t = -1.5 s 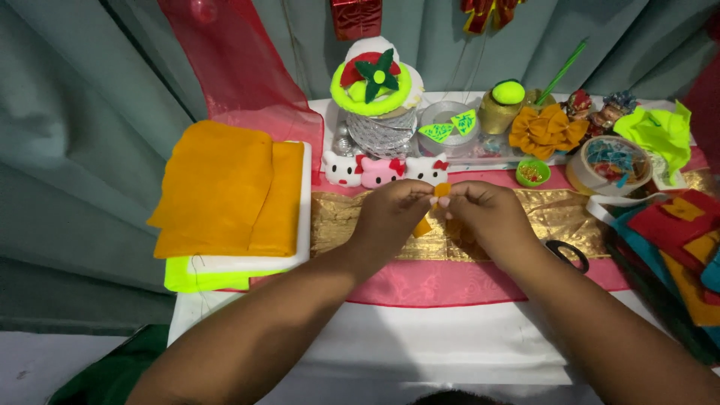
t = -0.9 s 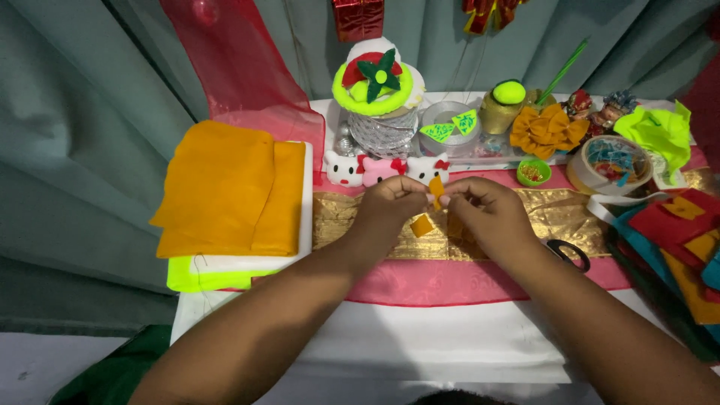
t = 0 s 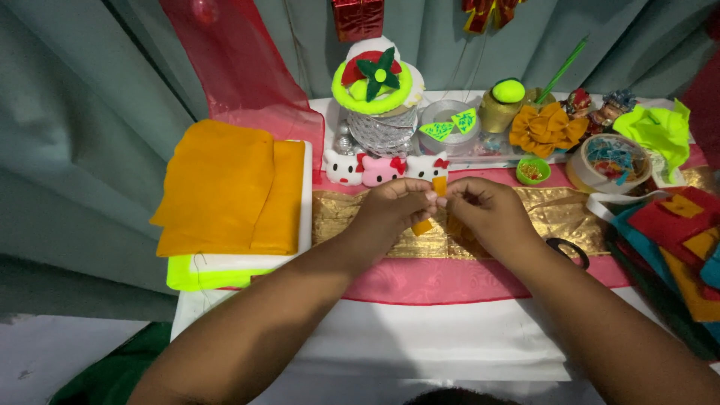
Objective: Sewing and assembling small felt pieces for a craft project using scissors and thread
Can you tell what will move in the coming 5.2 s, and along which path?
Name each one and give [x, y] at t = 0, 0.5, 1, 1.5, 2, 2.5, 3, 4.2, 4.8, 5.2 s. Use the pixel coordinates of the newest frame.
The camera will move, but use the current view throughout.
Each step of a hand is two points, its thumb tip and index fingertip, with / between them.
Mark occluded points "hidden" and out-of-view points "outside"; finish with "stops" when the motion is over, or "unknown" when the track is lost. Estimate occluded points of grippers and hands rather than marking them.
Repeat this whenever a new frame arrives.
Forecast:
right hand: [450, 204]/[439, 197] [453, 206]/[440, 199] [446, 205]/[441, 198] [442, 209]/[435, 201] [446, 205]/[436, 199] [446, 200]/[439, 196] [452, 201]/[439, 194] [457, 190]/[449, 186] [455, 198]/[445, 195] [452, 201]/[444, 196]

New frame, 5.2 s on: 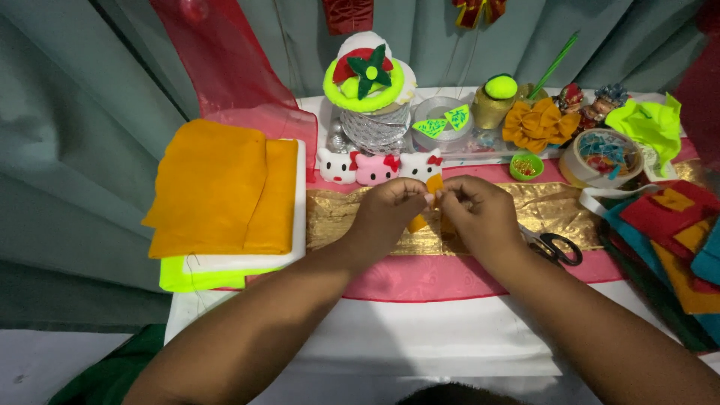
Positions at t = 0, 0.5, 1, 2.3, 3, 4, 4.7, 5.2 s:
small orange felt piece: [434, 186] [431, 184] [425, 182] [431, 189] [432, 187] [427, 191] [431, 199] [429, 200]
left hand: [425, 197]/[428, 194] [429, 193]/[428, 186] [417, 184]/[420, 178] [426, 190]/[427, 166] [421, 189]/[425, 159] [428, 196]/[430, 173] [435, 209]/[439, 187] [426, 211]/[438, 191]
right hand: [446, 196]/[438, 192] [443, 196]/[433, 190] [438, 200]/[422, 188] [440, 191]/[439, 188] [441, 194]/[440, 190] [435, 201]/[444, 193] stops

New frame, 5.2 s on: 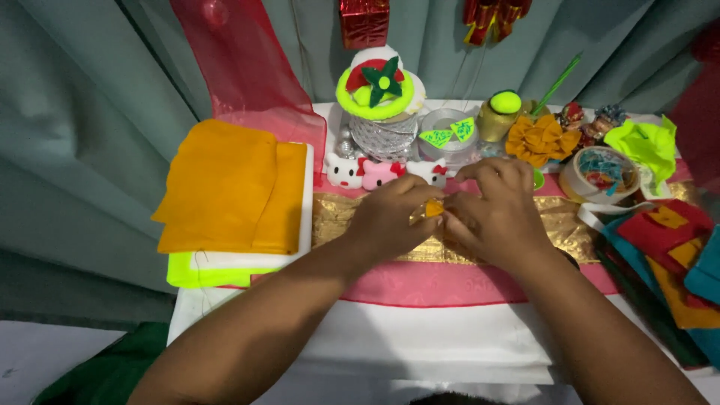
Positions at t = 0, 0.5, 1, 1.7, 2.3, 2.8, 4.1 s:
small orange felt piece: [433, 208] [433, 208] [436, 211] [433, 208] [431, 199] [438, 190] [437, 194]
left hand: [430, 218]/[442, 199] [437, 216]/[443, 200] [434, 214]/[434, 211] [431, 210]/[425, 210] [433, 210]/[433, 180] [429, 200]/[430, 184] [421, 202]/[428, 198]

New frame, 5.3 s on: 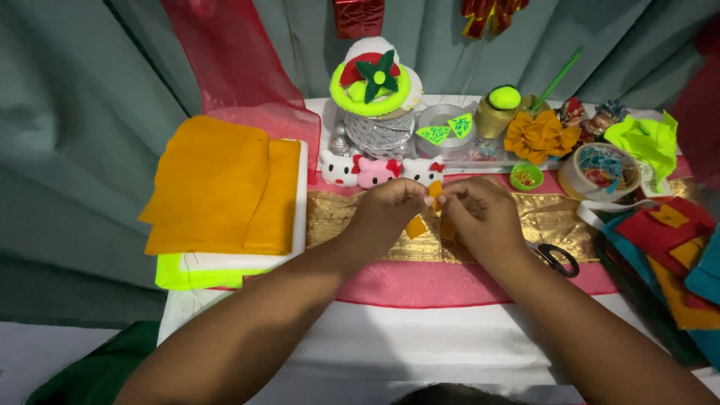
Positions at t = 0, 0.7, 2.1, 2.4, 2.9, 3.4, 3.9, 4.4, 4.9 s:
small orange felt piece: [435, 191] [434, 194] [431, 205] [427, 205] [428, 211] [439, 210] [440, 206] [435, 202] [431, 206]
left hand: [418, 201]/[426, 196] [422, 203]/[428, 193] [419, 203]/[423, 205] [427, 217]/[433, 197] [430, 218]/[430, 210] [430, 207]/[422, 211] [429, 206]/[426, 207] [433, 216]/[441, 188] [433, 213]/[435, 202]
right hand: [449, 202]/[441, 194] [443, 200]/[441, 197] [439, 210]/[446, 203] [438, 214]/[445, 209] [440, 215]/[447, 211] [436, 214]/[450, 204] [440, 211]/[446, 200] [448, 206]/[452, 197] [443, 208]/[447, 202]

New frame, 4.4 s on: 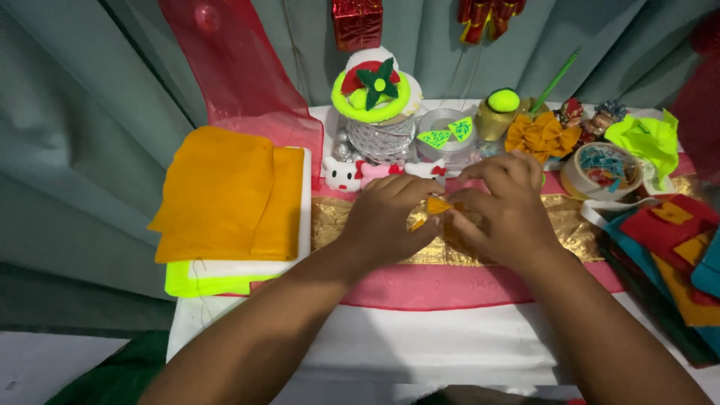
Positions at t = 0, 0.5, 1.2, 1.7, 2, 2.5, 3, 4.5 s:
white thread spool: hidden hidden hidden [494, 233] [493, 232] [492, 230] [489, 194] [464, 187]
left hand: [436, 220]/[443, 191] [436, 216]/[438, 205] [431, 210]/[423, 214] [421, 213]/[417, 218] [418, 213]/[418, 215] [426, 220]/[417, 226] [451, 255]/[451, 251] [453, 246]/[452, 241]
right hand: [450, 209]/[455, 200] [445, 211]/[450, 205] [452, 217]/[448, 196] [482, 214]/[481, 202] [472, 231]/[476, 211] [486, 222]/[490, 204] [492, 202]/[486, 172] [473, 193]/[460, 166]

